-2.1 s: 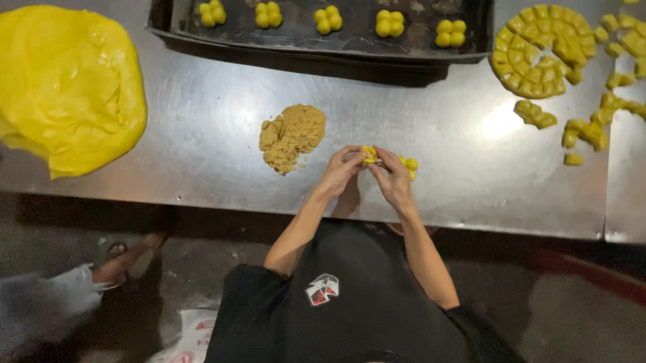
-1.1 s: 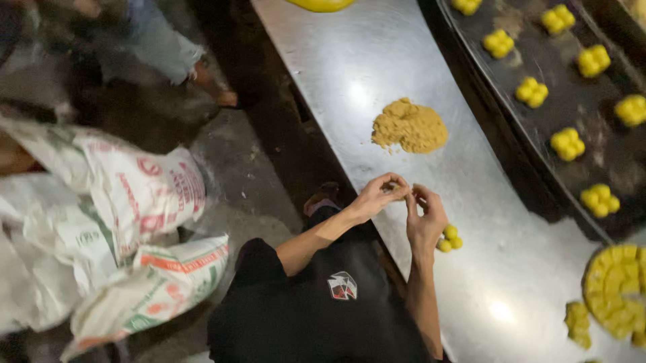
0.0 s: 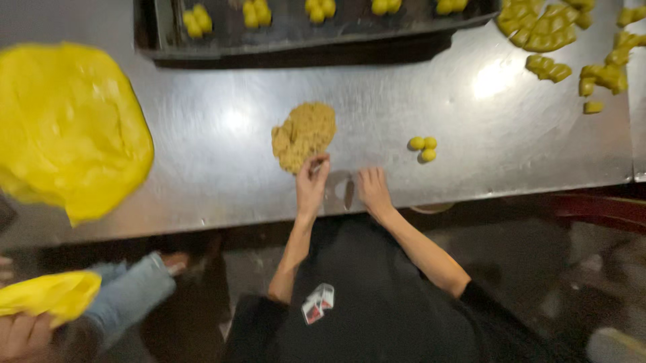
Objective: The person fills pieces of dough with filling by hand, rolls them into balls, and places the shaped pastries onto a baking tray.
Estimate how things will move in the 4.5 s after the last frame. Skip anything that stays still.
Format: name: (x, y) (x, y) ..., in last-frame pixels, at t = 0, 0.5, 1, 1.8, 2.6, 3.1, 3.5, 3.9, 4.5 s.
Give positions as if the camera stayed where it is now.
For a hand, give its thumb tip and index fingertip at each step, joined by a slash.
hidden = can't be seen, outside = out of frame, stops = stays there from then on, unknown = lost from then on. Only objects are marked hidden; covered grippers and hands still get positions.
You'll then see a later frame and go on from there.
four-ball yellow pastry: hidden hidden (365, 166) (396, 149) (236, 6) outside outside outside hidden
left hand: (326, 166)/(326, 159) (342, 174)/(341, 167) (373, 169)/(365, 147) (394, 163)/(397, 142) outside outside outside (335, 34)/(340, 7) (503, 97)/(493, 74)
right hand: (362, 176)/(363, 167) (371, 167)/(374, 164) (416, 186)/(419, 181) (402, 158)/(402, 139) (406, 155)/(410, 145) (395, 164)/(399, 157) (396, 161)/(398, 156) (419, 164)/(426, 156) (511, 107)/(535, 96)

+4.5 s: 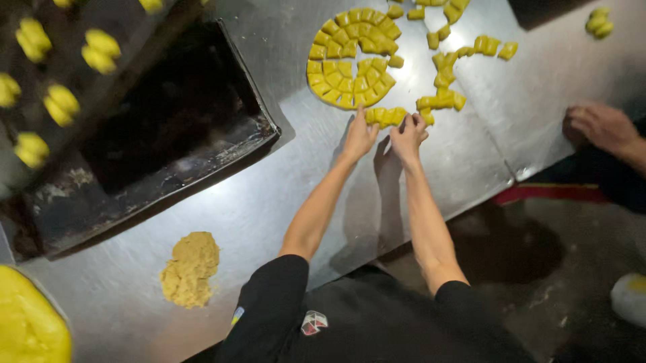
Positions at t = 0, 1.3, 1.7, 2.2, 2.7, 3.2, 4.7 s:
small yellow dough piece: (372, 117) (250, 285) (215, 276) (227, 277) (214, 307) (154, 316) (224, 290)
small yellow dough piece: (400, 114) (232, 247) stops
small yellow dough piece: (391, 117) (284, 253) (224, 205) stops
small yellow dough piece: (382, 117) (272, 261) (236, 247) (273, 226) (247, 203) stops
left hand: (381, 123)/(364, 103) (261, 272)/(251, 262) (228, 272)/(221, 256) (232, 273)/(227, 263) (223, 305)/(214, 295) (165, 310)/(169, 302) (238, 275)/(240, 256)
right hand: (393, 127)/(408, 110) (277, 268)/(273, 257) (272, 217)/(272, 197) (267, 241)/(266, 229) (229, 289)/(227, 282) (177, 245)/(162, 241) (239, 286)/(225, 282)

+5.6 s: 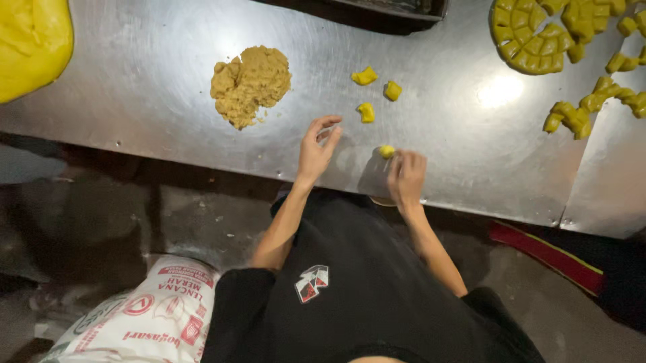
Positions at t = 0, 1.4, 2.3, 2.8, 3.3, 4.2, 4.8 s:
small yellow dough piece: (386, 151) (391, 143) (388, 128) (387, 119) stops
small yellow dough piece: (365, 112) (261, 150) (232, 115) (212, 87) (263, 74) (353, 139) (426, 139)
left hand: (339, 128)/(338, 117) (253, 154)/(256, 145) (243, 123)/(245, 120) (221, 96)/(226, 93) (265, 80)/(274, 73) (352, 141)/(357, 127) (370, 129)/(371, 109)
right hand: (392, 157)/(392, 151) (384, 146)/(393, 136) (266, 70)/(256, 51) (275, 68)/(272, 63) (278, 79)/(280, 54) (362, 147)/(364, 137) (431, 147)/(432, 140)

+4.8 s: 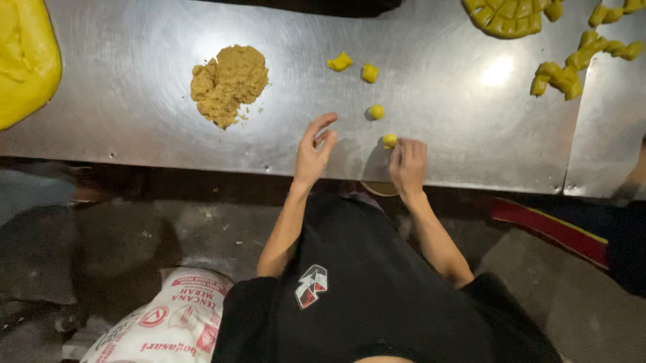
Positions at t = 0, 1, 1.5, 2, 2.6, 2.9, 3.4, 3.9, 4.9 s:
small yellow dough piece: (390, 140) hidden hidden (354, 116) hidden hidden hidden (357, 125) (357, 125)
small yellow dough piece: (339, 63) (340, 84) (314, 122) (270, 145) (215, 122) (184, 106) (213, 74) (251, 95) (288, 140)
left hand: (336, 135)/(335, 116) (337, 90)/(338, 80) (310, 125)/(308, 113) (275, 155)/(268, 142) (226, 130)/(225, 125) (195, 115)/(198, 111) (217, 84)/(224, 84) (259, 98)/(268, 92) (297, 148)/(294, 129)
right hand: (399, 148)/(399, 141) (385, 155)/(389, 152) (390, 136)/(393, 135) (345, 119)/(353, 104) (231, 75)/(220, 63) (225, 67)/(218, 61) (225, 56)/(220, 49) (262, 104)/(253, 84) (302, 139)/(301, 131)

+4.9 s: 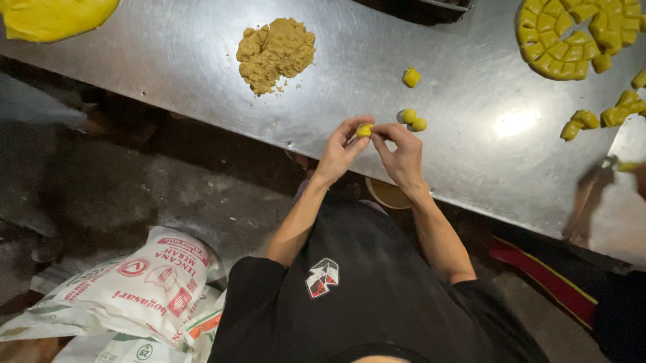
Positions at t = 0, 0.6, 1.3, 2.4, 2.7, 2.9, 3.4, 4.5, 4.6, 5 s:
small yellow dough piece: (363, 131) hidden hidden hidden hidden hidden (430, 153) stops
small yellow dough piece: (411, 78) (411, 78) (445, 94) (288, 117) (281, 91) (302, 82) (346, 91) (365, 113) (365, 120) hidden
left hand: (365, 141)/(367, 122) (341, 94)/(342, 83) (444, 100)/(447, 87) (292, 119)/(291, 116) (281, 95)/(283, 89) (295, 82)/(300, 85) (344, 97)/(351, 93) (333, 114)/(332, 101) (330, 114)/(330, 103) (335, 110)/(337, 102)
right hand: (375, 133)/(377, 125) (373, 141)/(374, 139) (383, 140)/(393, 121) (313, 80)/(311, 62) (320, 70)/(320, 62) (333, 70)/(330, 64) (348, 101)/(349, 80) (370, 129)/(368, 118) (371, 115)/(372, 107) (381, 132)/(384, 125)

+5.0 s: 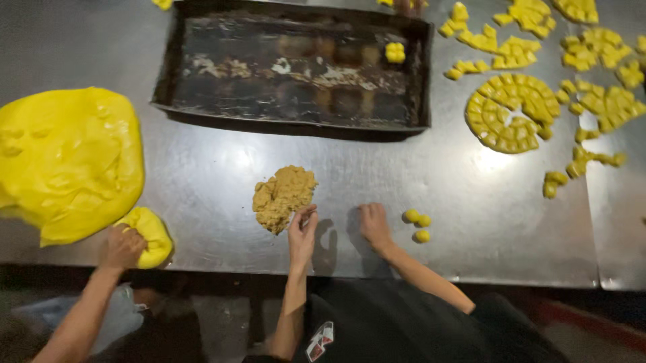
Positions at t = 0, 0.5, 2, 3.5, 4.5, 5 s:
small yellow dough piece: (411, 216) (411, 216) (405, 194) hidden (402, 86) (402, 86)
small yellow dough piece: (423, 221) (423, 221) (413, 196) hidden (407, 89) (407, 89)
small yellow dough piece: (421, 236) (421, 236) (415, 202) hidden (406, 96) (406, 96)
small yellow dough piece: hidden hidden (405, 199) hidden (401, 92) (401, 92)
scored half-round dough slab: (498, 129) (498, 129) (498, 129) (498, 129) (508, 149) (410, 201)
left hand: (315, 215)/(315, 207) (329, 208)/(329, 199) (396, 211)/(403, 190) (402, 110)/(387, 85) (490, 153)/(492, 141) (375, 197)/(374, 198)
right hand: (361, 217)/(361, 211) (354, 229)/(355, 221) (407, 207)/(410, 190) (432, 239)/(445, 229) (499, 153)/(504, 150) (410, 199)/(394, 193)

